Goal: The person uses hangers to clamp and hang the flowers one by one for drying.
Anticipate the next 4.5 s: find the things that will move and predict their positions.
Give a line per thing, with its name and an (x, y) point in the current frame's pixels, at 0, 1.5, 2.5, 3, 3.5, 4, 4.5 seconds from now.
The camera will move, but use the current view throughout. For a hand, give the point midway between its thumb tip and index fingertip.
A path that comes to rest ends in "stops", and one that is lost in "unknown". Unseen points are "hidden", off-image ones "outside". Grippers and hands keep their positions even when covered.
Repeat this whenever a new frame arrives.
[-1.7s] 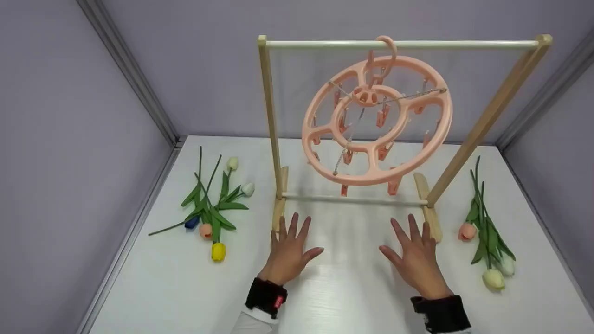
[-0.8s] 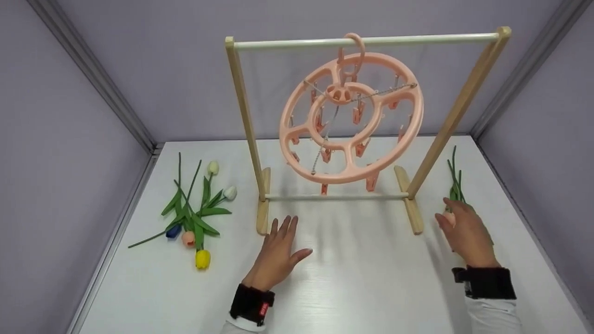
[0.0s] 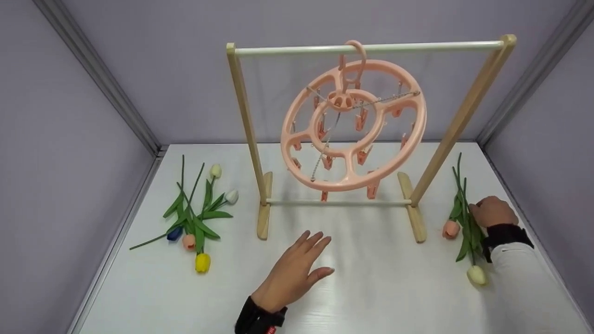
light blue tulip: (470, 209) (475, 205) (386, 234) (368, 237) (370, 235) (368, 224) (370, 222)
left hand: (332, 251) (353, 252) (382, 226) (373, 231) (375, 226) (370, 218) (371, 216)
right hand: (473, 206) (475, 197) (385, 232) (365, 240) (368, 237) (423, 152) (405, 137)

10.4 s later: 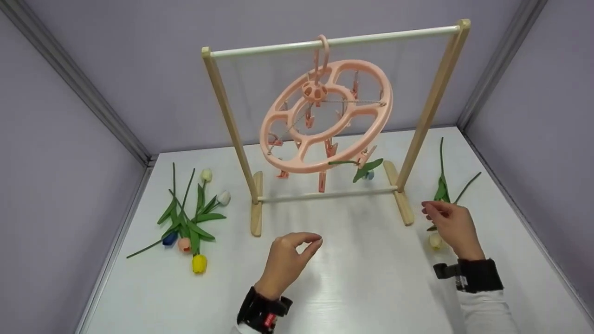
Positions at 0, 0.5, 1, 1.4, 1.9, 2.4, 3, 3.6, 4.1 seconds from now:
pink tulip: (442, 179) (442, 179) (442, 179) (440, 177) (440, 179) (447, 168) (451, 170) (432, 198) (382, 217)
left hand: (322, 237) (331, 265) (334, 274) (341, 276) (341, 274) (341, 272) (341, 262) (340, 254) (346, 237)
right hand: (422, 202) (449, 193) (448, 185) (441, 190) (445, 191) (451, 176) (452, 178) (428, 213) (386, 237)

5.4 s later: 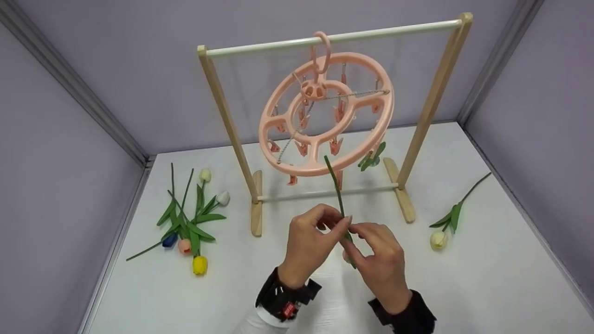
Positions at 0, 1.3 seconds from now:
pink tulip: (344, 221) (330, 219)
right hand: (345, 232) (392, 107)

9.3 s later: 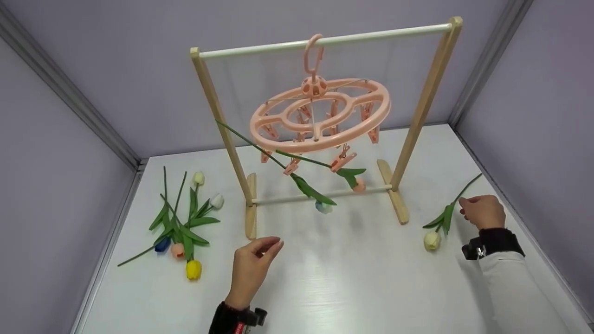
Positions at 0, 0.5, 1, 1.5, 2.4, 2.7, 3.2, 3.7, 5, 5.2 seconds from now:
cream white tulip: (453, 204) (449, 202) (443, 197) (437, 189) (391, 212) (384, 214) (361, 223) (349, 217) (344, 205) (341, 203)
left hand: (283, 238) (298, 258) (301, 262) (304, 262) (330, 231) (346, 219) (359, 213) (356, 214) (348, 206) (347, 206)
right hand: (460, 199) (448, 208) (446, 198) (440, 188) (397, 216) (384, 220) (361, 228) (350, 230) (368, 122) (363, 121)

